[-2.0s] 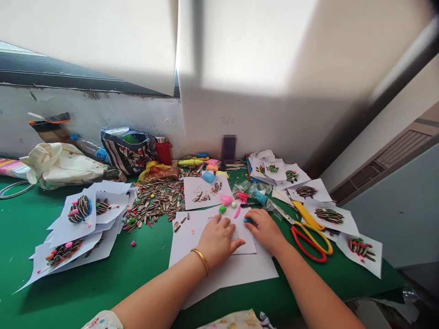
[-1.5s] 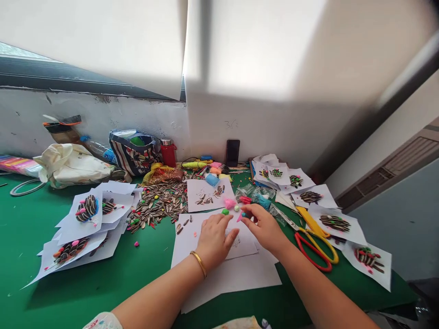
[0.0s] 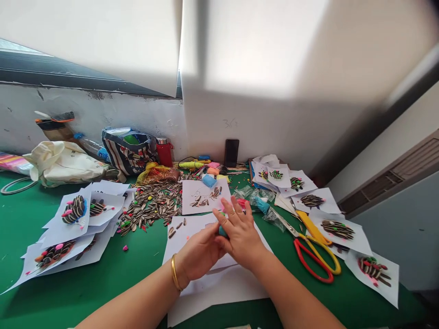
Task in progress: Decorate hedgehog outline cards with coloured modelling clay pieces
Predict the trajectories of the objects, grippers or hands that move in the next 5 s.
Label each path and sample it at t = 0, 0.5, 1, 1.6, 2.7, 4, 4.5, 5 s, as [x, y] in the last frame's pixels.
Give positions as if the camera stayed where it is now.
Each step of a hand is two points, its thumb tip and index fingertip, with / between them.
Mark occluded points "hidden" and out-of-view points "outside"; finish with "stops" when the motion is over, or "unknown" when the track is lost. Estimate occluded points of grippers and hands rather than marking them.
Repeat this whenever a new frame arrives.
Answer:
teal-blue modelling clay piece: [223, 231] [222, 231] [220, 227] [223, 225] [223, 228] [222, 222] [222, 226] [223, 227]
left hand: [221, 221]/[232, 218] [224, 226]/[231, 227] [225, 228]/[224, 226] [224, 223]/[224, 228] [225, 228]/[226, 236] [222, 224]/[223, 218] [221, 224]/[224, 223] [221, 225]/[224, 225]
right hand: [214, 237]/[213, 211] [220, 235]/[214, 222] [222, 237]/[221, 214] [223, 232]/[220, 222] [220, 237]/[217, 225] [224, 228]/[219, 223] [221, 233]/[218, 225] [222, 232]/[222, 234]

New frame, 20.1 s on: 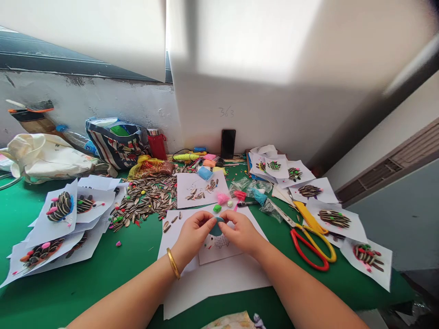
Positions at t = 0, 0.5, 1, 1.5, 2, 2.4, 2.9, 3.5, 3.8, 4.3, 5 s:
teal-blue modelling clay piece: [217, 227] [218, 226] [217, 225] [216, 223] [217, 225] [218, 229] [217, 223] [225, 214] [226, 223] [226, 221] [218, 233]
left hand: [218, 219]/[217, 222] [218, 221]/[218, 215] [218, 219]/[216, 220] [220, 222]/[217, 222] [220, 220]/[217, 224] [217, 219]/[216, 223] [216, 216]/[215, 210] [212, 216]/[214, 212] [206, 221]/[210, 217] [202, 216]/[203, 218] [200, 224]/[209, 226]
right hand: [220, 224]/[219, 227] [221, 222]/[220, 224] [222, 219]/[218, 222] [222, 222]/[218, 225] [221, 221]/[218, 223] [221, 221]/[221, 226] [221, 221]/[217, 218] [226, 213]/[224, 211] [227, 219]/[223, 217] [227, 217]/[223, 216] [220, 228]/[218, 228]

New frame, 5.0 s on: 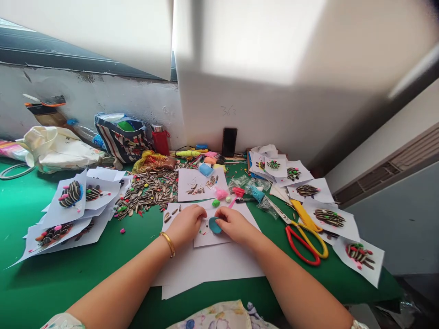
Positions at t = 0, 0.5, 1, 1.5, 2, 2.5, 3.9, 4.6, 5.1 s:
left hand: [199, 217]/[207, 218] [202, 216]/[207, 216] [212, 220]/[214, 221] [209, 222]/[214, 223] [208, 220]/[213, 222] [215, 230]/[216, 221] [215, 229]/[215, 223] [215, 229]/[220, 220] [215, 229]/[220, 219]
right hand: [218, 221]/[215, 221] [218, 221]/[211, 215] [221, 216]/[217, 213] [222, 219]/[217, 220] [222, 219]/[217, 221] [222, 217]/[216, 220] [230, 226]/[219, 219] [233, 228]/[220, 221] [230, 240]/[223, 223]

